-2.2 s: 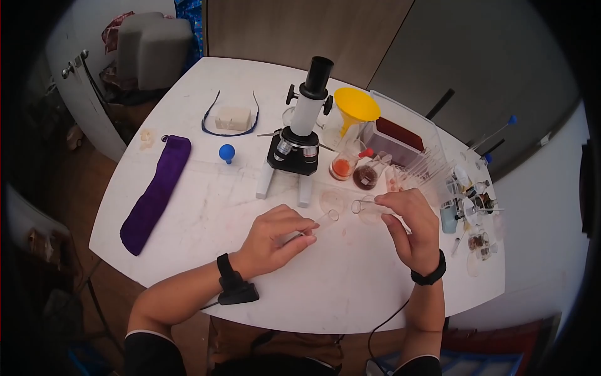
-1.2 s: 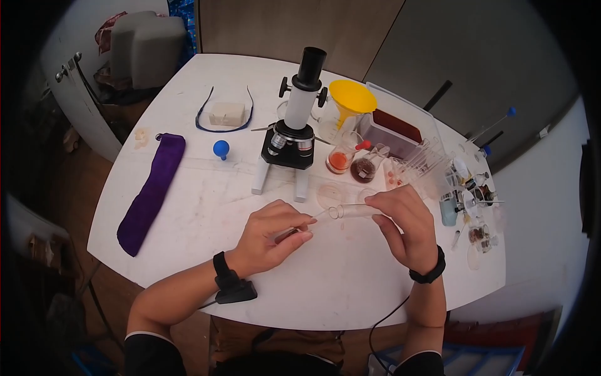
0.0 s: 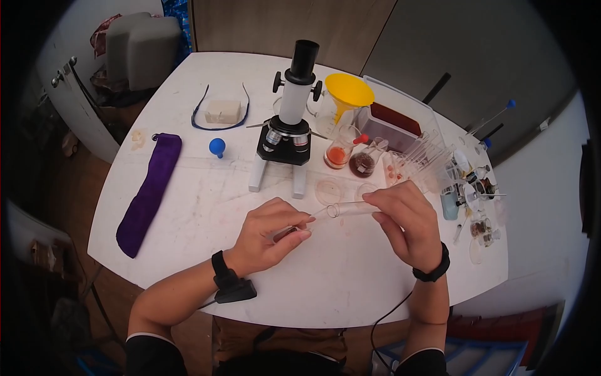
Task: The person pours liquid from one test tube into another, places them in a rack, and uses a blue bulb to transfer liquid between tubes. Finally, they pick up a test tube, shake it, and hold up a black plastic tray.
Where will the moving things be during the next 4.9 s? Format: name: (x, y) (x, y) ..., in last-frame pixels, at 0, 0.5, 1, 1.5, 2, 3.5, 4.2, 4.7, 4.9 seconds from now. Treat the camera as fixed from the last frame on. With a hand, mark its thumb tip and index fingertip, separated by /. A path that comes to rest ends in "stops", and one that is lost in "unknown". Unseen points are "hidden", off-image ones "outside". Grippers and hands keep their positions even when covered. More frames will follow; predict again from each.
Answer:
glass test tube with red liquid: (362, 209) (363, 210) (364, 209) (364, 208) (462, 182) (461, 164) (456, 170) (451, 174) (451, 173)
right hand: (379, 216)/(371, 198) (379, 218)/(368, 197) (378, 220)/(368, 195) (377, 218)/(366, 194) (447, 180)/(423, 163) (452, 164)/(453, 161) (448, 169)/(450, 168) (443, 173)/(447, 175) (443, 174)/(446, 176)

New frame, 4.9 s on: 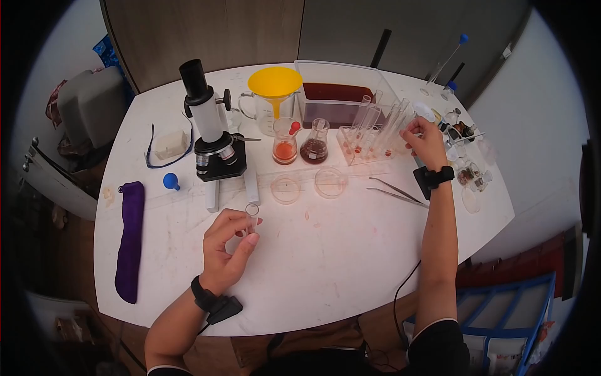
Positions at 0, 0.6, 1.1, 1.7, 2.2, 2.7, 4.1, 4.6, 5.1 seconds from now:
glass test tube with red liquid: (367, 130) (367, 130) (367, 130) (367, 130) (367, 130) (368, 128) (419, 124) (341, 165) (306, 200)
empty glass test tube: hidden (412, 130) (432, 123) (402, 112) hidden hidden hidden hidden hidden
right hand: (403, 132)/(408, 133) (406, 127)/(417, 126) (438, 104)/(440, 110) (399, 95)/(401, 95) (385, 115)/(387, 101) (380, 119)/(382, 109) (455, 99)/(448, 94) (356, 146)/(351, 135) (295, 200)/(295, 186)

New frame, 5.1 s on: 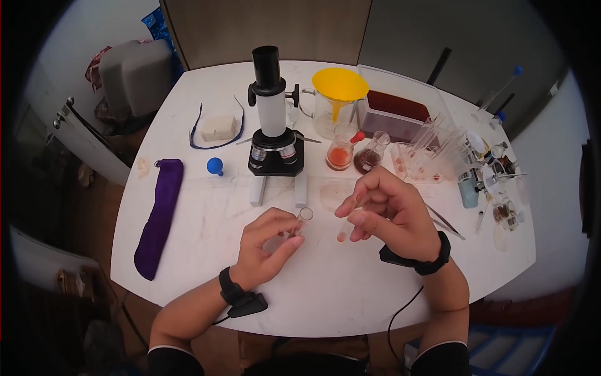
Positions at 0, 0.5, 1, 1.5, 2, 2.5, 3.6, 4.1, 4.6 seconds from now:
glass test tube with red liquid: (355, 212) (345, 219) (341, 220) (337, 221) (327, 227) (326, 219) (332, 211) (363, 192) (370, 181)
right hand: (355, 216)/(358, 200) (343, 224)/(346, 206) (337, 225)/(341, 209) (335, 222)/(339, 208) (323, 229)/(327, 215) (319, 230)/(322, 217) (327, 222)/(323, 213) (363, 204)/(363, 180) (378, 204)/(368, 176)

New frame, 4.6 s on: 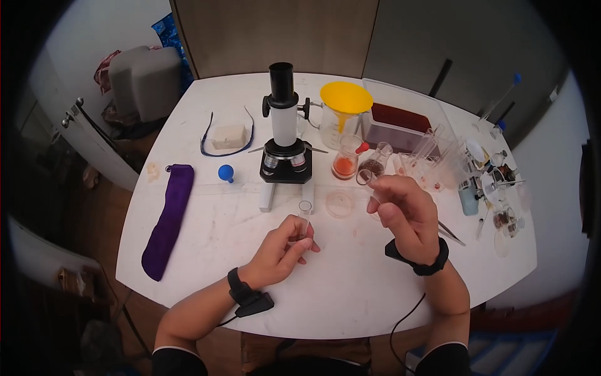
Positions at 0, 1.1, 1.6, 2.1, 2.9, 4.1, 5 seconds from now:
clear glass test tube: (303, 223) (292, 222) (300, 234) (302, 235) hidden (304, 236) (305, 236)
glass test tube with red liquid: (373, 188) (353, 199) (348, 208) (344, 212) (342, 214) hidden (342, 218)
left hand: (308, 241)/(307, 238) (286, 224)/(301, 243) (298, 234)/(303, 254) (302, 238)/(303, 256) unknown
right hand: (380, 207)/(371, 182) (364, 208)/(352, 189) (359, 214)/(346, 195) (358, 217)/(346, 200) (359, 219)/(347, 202) unknown

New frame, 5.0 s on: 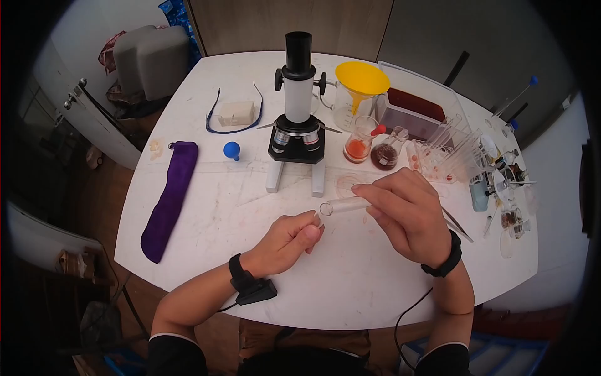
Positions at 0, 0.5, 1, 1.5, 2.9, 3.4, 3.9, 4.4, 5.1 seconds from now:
glass test tube with red liquid: (357, 203) (357, 204) (359, 207) (360, 208) (363, 212) (363, 212) (355, 210) (347, 208) (342, 207)
left hand: (316, 227)/(312, 243) (316, 228)/(311, 243) (318, 230)/(310, 243) (319, 230)/(315, 240) (320, 232)/(312, 242) (320, 233)/(312, 243) (320, 232)/(314, 242) (319, 232)/(323, 236) (317, 232)/(318, 221)
right hand: (373, 210)/(361, 190) (375, 211)/(361, 191) (379, 213)/(363, 193) (380, 215)/(365, 194) (390, 219)/(368, 196) (394, 220)/(372, 197) (391, 215)/(362, 194) (385, 217)/(359, 193) (381, 216)/(351, 192)

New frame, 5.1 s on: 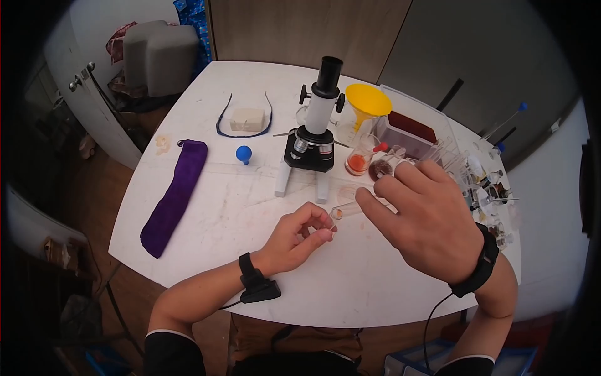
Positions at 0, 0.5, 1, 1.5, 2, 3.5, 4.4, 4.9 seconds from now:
glass test tube with red liquid: (360, 206) (358, 207) (361, 210) (365, 212) (366, 211) (360, 209) (420, 192) (472, 184)
right hand: (390, 214)/(369, 194) (388, 215)/(366, 194) (392, 217)/(373, 197) (395, 221)/(376, 200) (394, 220)/(375, 202) (395, 216)/(382, 200) (419, 207)/(417, 195) (468, 185)/(468, 180)

